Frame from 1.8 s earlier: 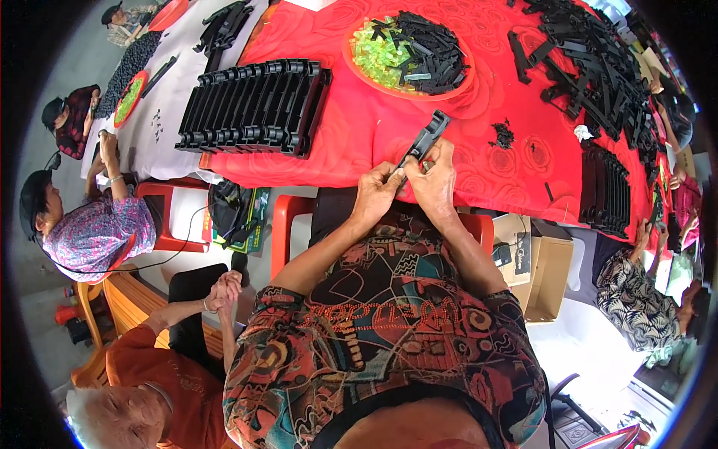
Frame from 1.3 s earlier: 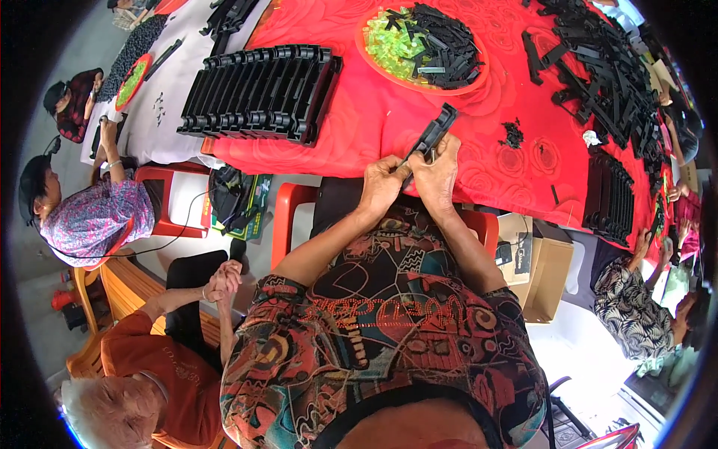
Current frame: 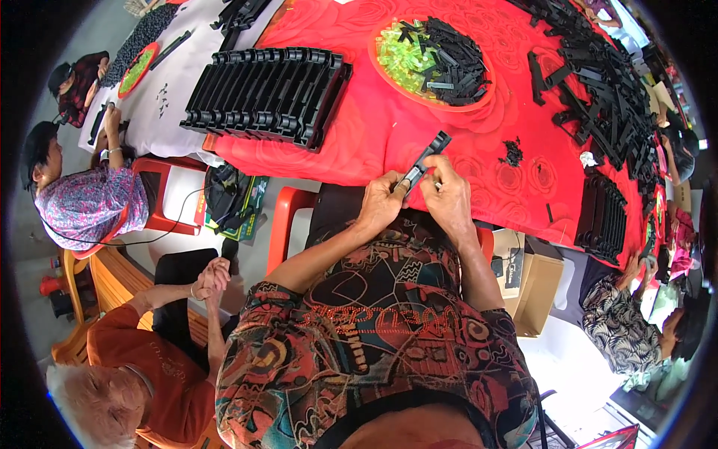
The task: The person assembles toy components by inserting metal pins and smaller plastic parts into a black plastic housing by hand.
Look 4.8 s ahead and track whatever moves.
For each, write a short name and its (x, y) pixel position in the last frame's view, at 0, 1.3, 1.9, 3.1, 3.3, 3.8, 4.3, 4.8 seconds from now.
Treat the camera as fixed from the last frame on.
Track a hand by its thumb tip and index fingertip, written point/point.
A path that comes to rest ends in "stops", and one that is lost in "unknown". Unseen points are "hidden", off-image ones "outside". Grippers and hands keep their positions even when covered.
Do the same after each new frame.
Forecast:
long black plastic housing: (422, 165) (417, 164) (408, 176) (403, 179) (405, 177) (411, 164) stops
left hand: (406, 182)/(409, 188) (405, 179)/(403, 192) (399, 185)/(393, 197) (397, 185)/(392, 199) (399, 183)/(392, 198) (402, 178)/(397, 195) (400, 181)/(391, 193) (399, 180)/(391, 194)
right hand: (428, 177)/(428, 163) (477, 150)/(466, 134) (434, 143)/(424, 138) (421, 142)/(412, 138) (417, 137)/(408, 135) (413, 174)/(424, 166) (413, 167)/(437, 137) (411, 171)/(420, 144)

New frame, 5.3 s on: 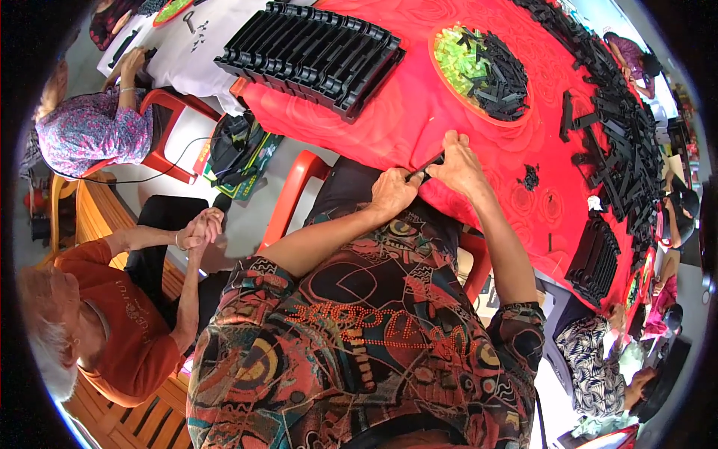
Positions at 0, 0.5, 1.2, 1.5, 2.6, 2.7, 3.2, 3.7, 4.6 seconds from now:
right hand: (433, 168)/(450, 142) (433, 167)/(451, 141) (431, 168)/(449, 143) (432, 168)/(449, 143) (431, 169)/(449, 146) (431, 167)/(450, 144) (435, 166)/(451, 144) (440, 162)/(450, 142) (428, 184)/(433, 166)

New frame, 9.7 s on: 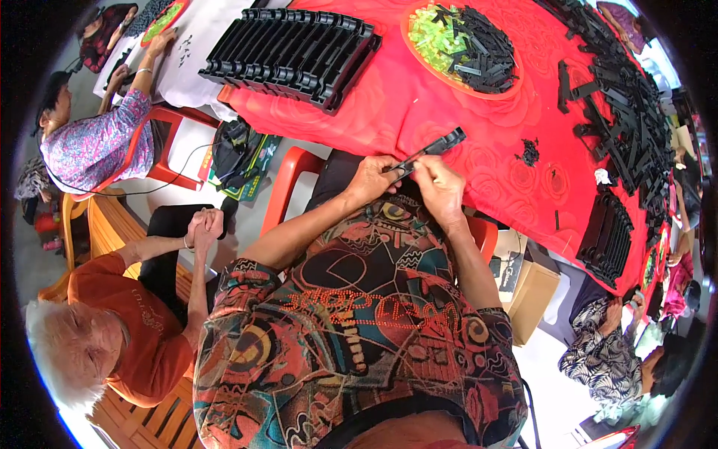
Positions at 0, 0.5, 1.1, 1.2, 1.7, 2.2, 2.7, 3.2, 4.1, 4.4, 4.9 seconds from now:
long black plastic housing: (424, 154) (426, 152) (430, 152) (430, 150) (447, 119) (448, 102) (452, 104) (457, 103) (463, 107) stops
left hand: (402, 171)/(404, 174) (405, 170)/(408, 171) (408, 169)/(410, 171) (408, 167)/(410, 170) (424, 142)/(429, 139) (433, 123)/(437, 120) (440, 118)/(444, 121) (442, 118)/(447, 121) (440, 124)/(433, 122) (435, 120)/(427, 119) (439, 123)/(431, 130)
right hand: (421, 164)/(421, 162) (433, 151)/(433, 155) (429, 153)/(433, 154) (428, 151)/(433, 153) (446, 124)/(452, 126) (451, 102)/(457, 104) (458, 97)/(463, 101) (458, 101)/(464, 104) (458, 118)/(466, 117) (455, 115)/(461, 111) (446, 117)/(463, 116)

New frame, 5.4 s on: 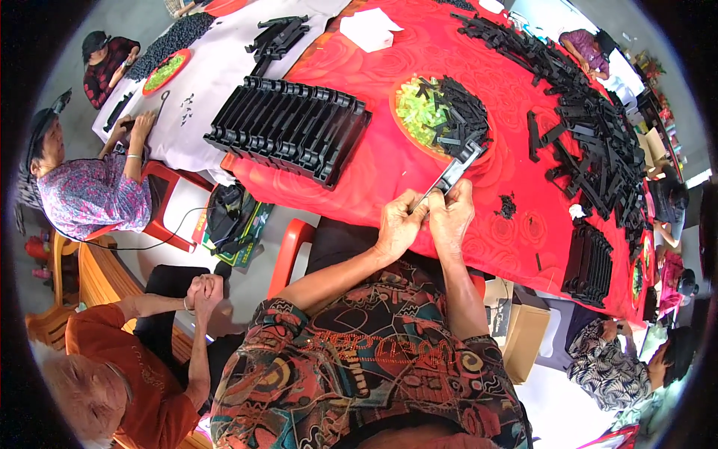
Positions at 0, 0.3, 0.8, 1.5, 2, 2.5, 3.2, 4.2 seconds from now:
long black plastic housing: (450, 176) (455, 175) (457, 177) (446, 186) (434, 190) (436, 190) (436, 192) (445, 206)
left hand: (426, 203)/(425, 210) (429, 204)/(431, 204) (434, 204)/(436, 204) (422, 204)/(416, 212) (412, 207)/(413, 205) (416, 205)/(413, 206) (420, 206)/(421, 207) (423, 217)/(425, 221)
right hand: (438, 190)/(448, 195) (440, 189)/(450, 192) (444, 190)/(454, 192) (451, 200)/(450, 187) (441, 206)/(435, 192) (443, 203)/(439, 190) (440, 205)/(436, 194) (482, 181)/(469, 176)

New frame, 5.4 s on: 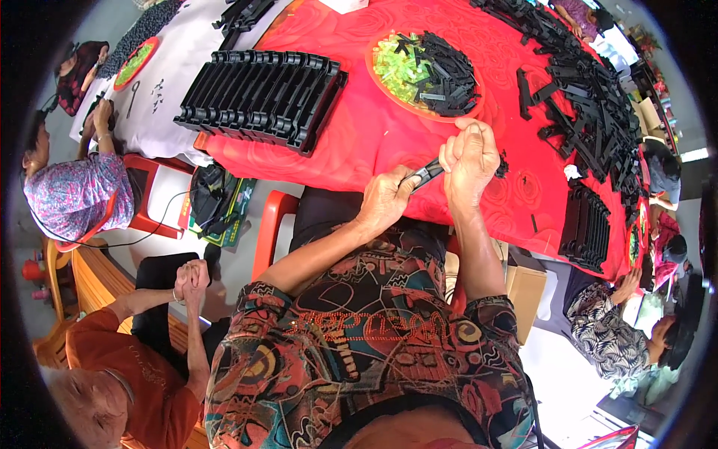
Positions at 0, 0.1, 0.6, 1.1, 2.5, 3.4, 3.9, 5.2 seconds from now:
long black plastic housing: (433, 169) (433, 170) (425, 180) (418, 162) (408, 189) (394, 199) (397, 197) (406, 188)
left hand: (414, 179)/(413, 183) (413, 180)/(412, 185) (411, 185)/(406, 192) (402, 172)/(397, 180) (397, 140)/(403, 128) (391, 143)/(407, 145) (394, 161)/(404, 157) (390, 186)/(399, 161)
right hand: (475, 126)/(462, 125) (474, 127)/(461, 126) (447, 131)/(434, 135) (511, 142)/(503, 132) (408, 180)/(411, 173) (393, 193)/(398, 184) (395, 207)/(400, 198) (422, 205)/(421, 189)

